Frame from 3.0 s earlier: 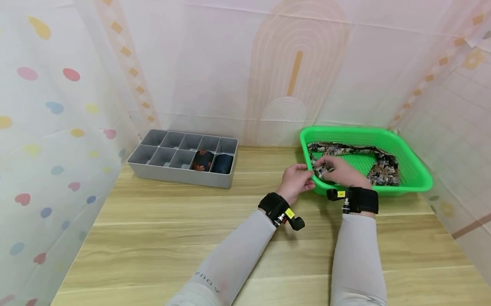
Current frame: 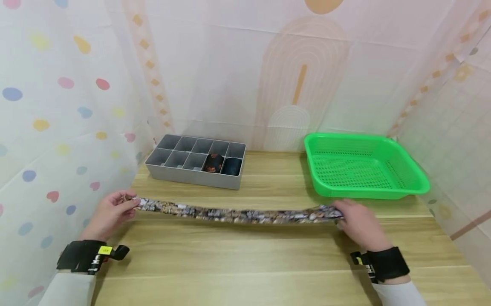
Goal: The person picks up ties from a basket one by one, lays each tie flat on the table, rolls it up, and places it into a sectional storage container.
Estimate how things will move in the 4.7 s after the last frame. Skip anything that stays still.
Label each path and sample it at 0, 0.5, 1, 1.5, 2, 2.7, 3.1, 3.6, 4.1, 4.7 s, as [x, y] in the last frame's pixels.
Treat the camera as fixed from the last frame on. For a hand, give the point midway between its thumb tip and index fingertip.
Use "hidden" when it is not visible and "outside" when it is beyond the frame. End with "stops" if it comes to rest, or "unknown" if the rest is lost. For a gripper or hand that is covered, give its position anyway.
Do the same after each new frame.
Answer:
patterned animal-print necktie: [242, 217] [248, 227] [262, 222] [271, 222] [287, 220] [290, 219] [312, 217] [302, 219] [303, 219] [310, 219]
left hand: [131, 198] [137, 206] [149, 209] [157, 208] [175, 214] [175, 214] [177, 215] [176, 215] [180, 214] [202, 218]
right hand: [322, 210] [322, 228] [342, 219] [358, 221] [375, 215] unknown

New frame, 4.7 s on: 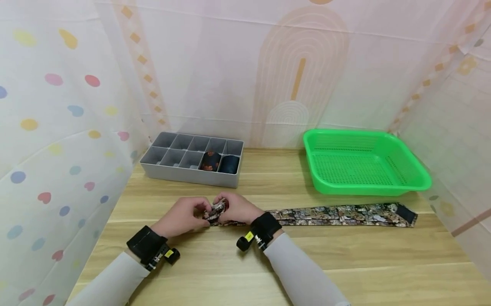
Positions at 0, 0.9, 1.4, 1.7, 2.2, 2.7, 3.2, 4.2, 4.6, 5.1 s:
left hand: [200, 218] [198, 221] [197, 222] [198, 222] [198, 223] [198, 223] [199, 216] [200, 214] [200, 221] [190, 210]
right hand: [205, 213] [215, 209] [214, 206] [215, 208] [213, 216] [214, 214] [214, 215] [215, 214] [214, 212] [219, 208]

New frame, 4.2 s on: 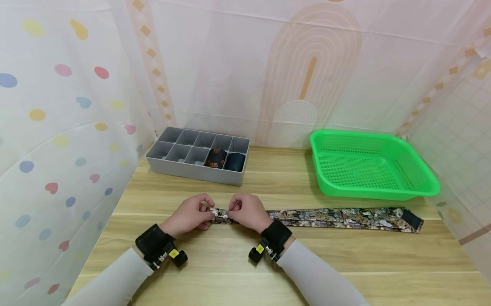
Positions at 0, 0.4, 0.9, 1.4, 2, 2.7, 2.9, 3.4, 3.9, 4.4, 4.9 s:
left hand: [204, 210] [203, 217] [194, 206] [189, 205] [192, 209] [200, 212] [198, 210] [195, 211] [196, 211] [199, 214] [204, 221]
right hand: [218, 211] [217, 209] [223, 205] [214, 212] [222, 217] [210, 215] [205, 218] [206, 215] [206, 217] [209, 217] [210, 218]

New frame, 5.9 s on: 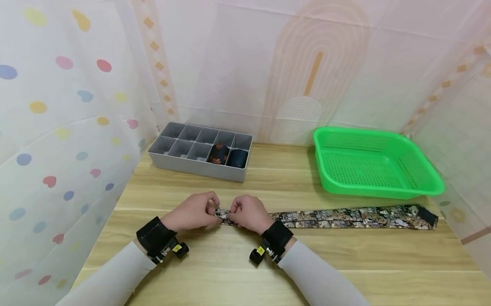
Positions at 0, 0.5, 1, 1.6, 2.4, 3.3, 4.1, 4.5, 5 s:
patterned animal-print necktie: [328, 219] [329, 219] [333, 219] [335, 219] [336, 219] [337, 218] [340, 218] stops
left hand: [209, 215] [209, 212] [220, 216] [223, 220] [228, 219] [226, 212] [238, 217] stops
right hand: [219, 215] [220, 216] [222, 213] [226, 209] [235, 214] [241, 215] [247, 216] stops

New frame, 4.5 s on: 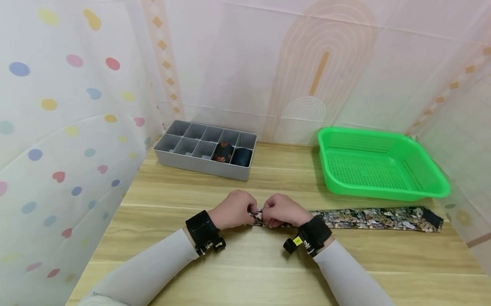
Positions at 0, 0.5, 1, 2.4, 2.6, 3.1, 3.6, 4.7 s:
left hand: [242, 218] [243, 216] [243, 217] [255, 216] [257, 217] [249, 218] [250, 216] [254, 215]
right hand: [252, 217] [252, 216] [251, 215] [259, 213] stops

